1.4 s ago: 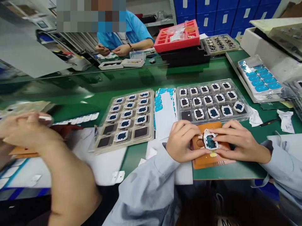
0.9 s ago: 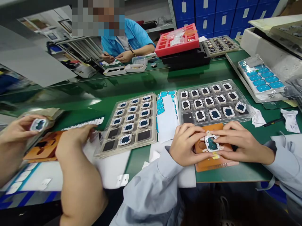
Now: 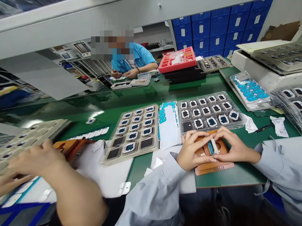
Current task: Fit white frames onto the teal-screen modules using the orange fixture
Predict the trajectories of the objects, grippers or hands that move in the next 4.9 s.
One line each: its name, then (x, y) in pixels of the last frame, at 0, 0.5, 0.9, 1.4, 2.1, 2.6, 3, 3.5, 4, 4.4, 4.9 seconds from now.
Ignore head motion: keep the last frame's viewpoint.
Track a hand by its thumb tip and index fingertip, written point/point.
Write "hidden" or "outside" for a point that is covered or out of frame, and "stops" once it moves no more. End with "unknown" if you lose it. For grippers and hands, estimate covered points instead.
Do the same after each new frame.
white-framed teal watch module: (212, 147) (216, 138) (221, 128) (224, 129) (210, 136) (213, 143) (214, 145) (215, 148) (215, 150) stops
left hand: (217, 165)/(213, 137) (216, 163)/(212, 135) (216, 160)/(213, 141) (212, 154)/(207, 131) (213, 147)/(210, 129) (217, 152)/(214, 132) (219, 155)/(217, 131) (221, 159)/(220, 135) (222, 162)/(221, 138) (221, 164)/(216, 137) (218, 162)/(215, 137)
right hand: (213, 154)/(214, 142) (219, 145)/(212, 130) (226, 130)/(215, 126) (230, 135)/(218, 122) (214, 142)/(204, 131) (216, 145)/(208, 137) (216, 145)/(211, 139) (220, 148)/(210, 140) (219, 148)/(216, 151) (217, 146)/(218, 153) (217, 145)/(215, 153)

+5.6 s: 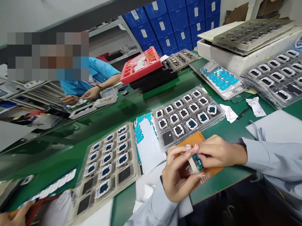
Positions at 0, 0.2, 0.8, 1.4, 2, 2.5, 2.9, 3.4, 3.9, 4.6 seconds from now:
white-framed teal watch module: (196, 163) (196, 163) (197, 163) (197, 162) (195, 159) (194, 158) (195, 158) (198, 159) (189, 145) (168, 137)
left hand: (203, 174)/(191, 153) (204, 174)/(191, 152) (203, 174)/(192, 154) (204, 172)/(193, 152) (196, 173)/(188, 149) (196, 170)/(186, 150) (199, 172)/(188, 152) (202, 171)/(192, 153) (192, 152)/(189, 139) (163, 140)/(173, 134)
right hand: (200, 151)/(199, 161) (200, 151)/(199, 160) (198, 152)/(200, 160) (197, 152)/(201, 160) (197, 143)/(190, 156) (197, 151)/(182, 148) (196, 150)/(182, 149) (194, 153)/(187, 153) (194, 146)/(192, 138) (200, 152)/(197, 154)

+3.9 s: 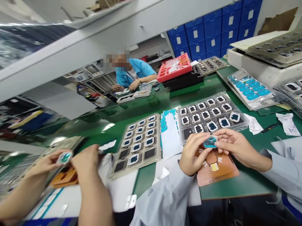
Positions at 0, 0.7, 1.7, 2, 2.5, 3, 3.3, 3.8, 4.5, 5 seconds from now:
white-framed teal watch module: (210, 142) (188, 133) stops
teal screen piece: hidden hidden hidden hidden (167, 122) (197, 139) (210, 155) stops
left hand: (211, 149)/(212, 137) (183, 134)/(193, 132) (173, 129)/(170, 126) (173, 129)/(167, 123) (174, 129)/(170, 125) (193, 142)/(194, 136) (209, 166)/(211, 157) (211, 165)/(210, 157) (212, 170)/(214, 160) (216, 179)/(215, 160)
right hand: (214, 144)/(212, 137) (219, 151)/(215, 153) (218, 150)/(217, 153) (217, 152)/(217, 154) (218, 144)/(217, 147) (218, 131)/(214, 132) (217, 130)/(213, 132) (219, 130)/(215, 132) (202, 132)/(197, 131) (203, 134)/(198, 129)

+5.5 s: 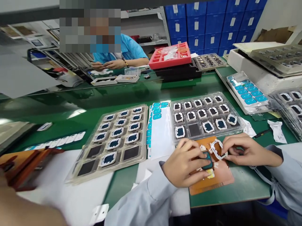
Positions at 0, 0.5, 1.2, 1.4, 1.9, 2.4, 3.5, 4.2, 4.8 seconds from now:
teal screen piece: (207, 160) (206, 160) (206, 160) (207, 158) (206, 160) (206, 160) (213, 161) stops
white watch frame: (218, 149) (216, 145) (214, 148) (207, 158) (206, 160) (206, 160) (213, 161) stops
left hand: (211, 176)/(212, 164) (209, 175)/(211, 164) (208, 171)/(204, 156) (211, 173)/(202, 148) (212, 172)/(204, 152) (211, 174)/(202, 154) (212, 169)/(209, 152) (215, 171)/(208, 153) (217, 175)/(210, 148)
right hand: (225, 158)/(223, 156) (221, 156)/(221, 154) (219, 157)/(215, 145) (215, 166)/(209, 153) (213, 170)/(208, 157) (212, 169)/(211, 162) (220, 171)/(205, 151) (219, 161)/(203, 150) (216, 153)/(204, 152)

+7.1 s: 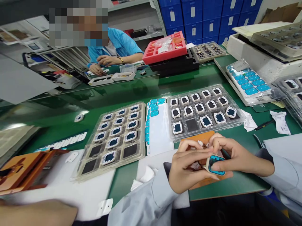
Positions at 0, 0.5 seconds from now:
teal screen piece: (217, 165) (209, 156)
white watch frame: (215, 166) (208, 157)
left hand: (218, 179)/(215, 153) (211, 169)/(206, 145)
right hand: (211, 168)/(217, 159) (214, 160)/(204, 155)

